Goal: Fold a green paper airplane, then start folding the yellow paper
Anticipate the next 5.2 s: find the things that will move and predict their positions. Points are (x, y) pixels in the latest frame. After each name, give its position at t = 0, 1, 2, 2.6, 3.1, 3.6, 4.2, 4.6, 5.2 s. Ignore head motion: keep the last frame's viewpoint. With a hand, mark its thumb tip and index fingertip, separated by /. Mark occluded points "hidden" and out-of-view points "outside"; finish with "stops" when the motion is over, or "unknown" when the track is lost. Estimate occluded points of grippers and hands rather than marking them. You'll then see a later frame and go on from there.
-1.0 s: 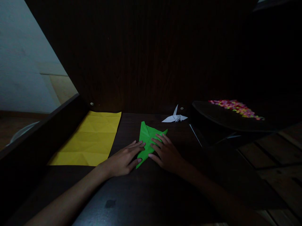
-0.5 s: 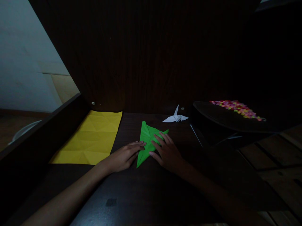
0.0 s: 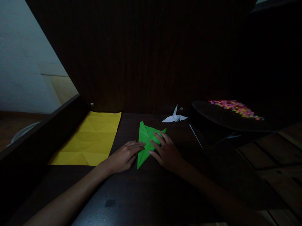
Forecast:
green folded paper airplane: (148, 141) (146, 145) stops
left hand: (137, 155)/(147, 150) (138, 157)/(147, 154) (147, 171)/(148, 143) (146, 171)/(146, 141) (147, 171)/(149, 146) unknown
right hand: (150, 152)/(150, 142) (151, 151)/(151, 142) (150, 151)/(149, 142) (148, 150)/(149, 142) (150, 150)/(149, 145) (150, 163)/(148, 154) (148, 161)/(148, 154) (150, 167)/(147, 157) (148, 165)/(149, 161)

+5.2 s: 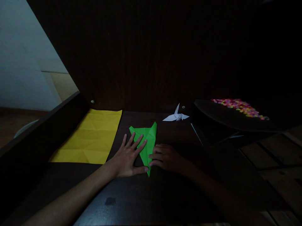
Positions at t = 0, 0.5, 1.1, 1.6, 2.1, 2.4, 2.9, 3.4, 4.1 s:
right hand: (149, 164)/(149, 160) (149, 165)/(150, 161) (148, 170)/(149, 160) (149, 173)/(150, 160) (149, 174)/(149, 160) (148, 178)/(150, 161) (147, 180)/(150, 163) (147, 180)/(148, 161) (148, 177)/(148, 161)

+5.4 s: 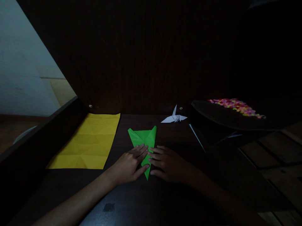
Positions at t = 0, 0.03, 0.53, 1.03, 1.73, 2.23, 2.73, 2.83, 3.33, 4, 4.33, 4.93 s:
green folded paper airplane: (145, 146) (145, 146) (146, 146) (146, 146) (146, 146) (146, 147) (147, 146) (146, 146) (146, 147) (150, 151) stops
left hand: (148, 168)/(152, 151) (148, 168)/(152, 151) (151, 169)/(151, 151) (151, 169)/(151, 150) (150, 173)/(153, 154) (150, 174)/(153, 155) (150, 179)/(153, 155) (150, 181)/(153, 155) (147, 178)/(154, 161) (144, 173)/(156, 170) (142, 161)/(151, 159) (142, 154)/(144, 147)
right hand: (151, 174)/(147, 163) (151, 173)/(147, 163) (151, 171)/(149, 163) (155, 167)/(149, 162) (157, 152)/(152, 145) (157, 147)/(154, 138) (157, 143)/(154, 132) (157, 143)/(155, 132) (155, 148)/(149, 138) (150, 156)/(143, 148) (152, 151)/(151, 146) (150, 151)/(146, 149)

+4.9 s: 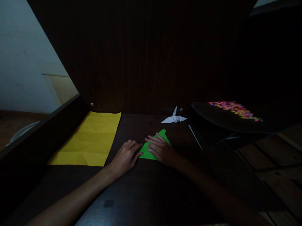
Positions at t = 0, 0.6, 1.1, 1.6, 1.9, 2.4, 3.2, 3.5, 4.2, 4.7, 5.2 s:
green folded paper airplane: (152, 149) (152, 150) (154, 151) (154, 154) (155, 155) (155, 156) (164, 146) (165, 146) (159, 173) (161, 180) (163, 184)
left hand: (142, 153)/(144, 146) (141, 152)/(143, 148) (140, 152)/(141, 152) (140, 155)/(140, 159) (141, 156)/(141, 158) (143, 155)/(141, 158) (144, 158)/(148, 153) (147, 155)/(149, 153) (143, 149)/(139, 149) (143, 145)/(141, 152) (141, 142)/(140, 154)
right hand: (150, 150)/(146, 148) (149, 150)/(142, 143) (149, 150)/(146, 149) (152, 155)/(150, 156) (153, 153)/(150, 154) (150, 153)/(146, 153) (150, 153)/(150, 155) (150, 153)/(150, 154) (146, 160)/(148, 158) (144, 159)/(144, 161) (143, 163)/(145, 164)

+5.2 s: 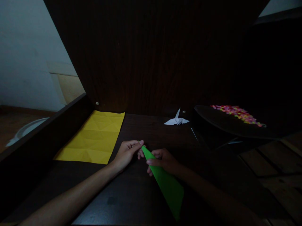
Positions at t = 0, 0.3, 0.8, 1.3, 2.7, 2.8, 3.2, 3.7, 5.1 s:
green folded paper airplane: (166, 183) (166, 181) (163, 179) (163, 183) (144, 155) (145, 155) (148, 158) (153, 172) (151, 146)
left hand: (145, 141)/(144, 153) (144, 141)/(142, 153) (149, 149)/(146, 157) (151, 155)/(147, 159) (138, 139)/(134, 143) (138, 139)/(135, 143) (143, 145)/(141, 146) (150, 152)/(148, 159) (133, 132)/(136, 143)
right hand: (147, 162)/(148, 164) (148, 166)/(149, 166) (150, 161)/(148, 164) (149, 156)/(151, 164) (154, 152)/(155, 160) (155, 152)/(155, 159) (153, 152)/(153, 156) (151, 159)/(151, 161) (162, 139)/(163, 142)

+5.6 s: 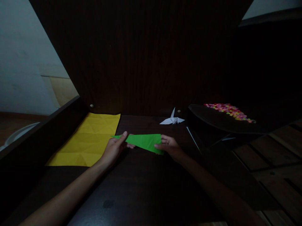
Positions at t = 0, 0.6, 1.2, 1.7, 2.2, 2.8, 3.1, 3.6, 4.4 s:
green folded paper airplane: (145, 141) (149, 138) (154, 151) (155, 150) (155, 151) (155, 149) (156, 150) (158, 155) (158, 154)
left hand: (130, 133)/(133, 142) (134, 142)/(134, 139) (139, 155)/(142, 154) (139, 157)/(139, 159) (138, 157)/(135, 158) (138, 158)/(135, 160) (140, 159)/(136, 162) (143, 167)/(137, 171) (141, 168)/(138, 165)
right hand: (155, 146)/(153, 140) (160, 138)/(162, 129) (146, 159)/(147, 156) (148, 156)/(148, 158) (151, 152)/(149, 155) (151, 150)/(152, 153) (149, 150)/(151, 152) (147, 157)/(151, 157) (146, 157)/(149, 155)

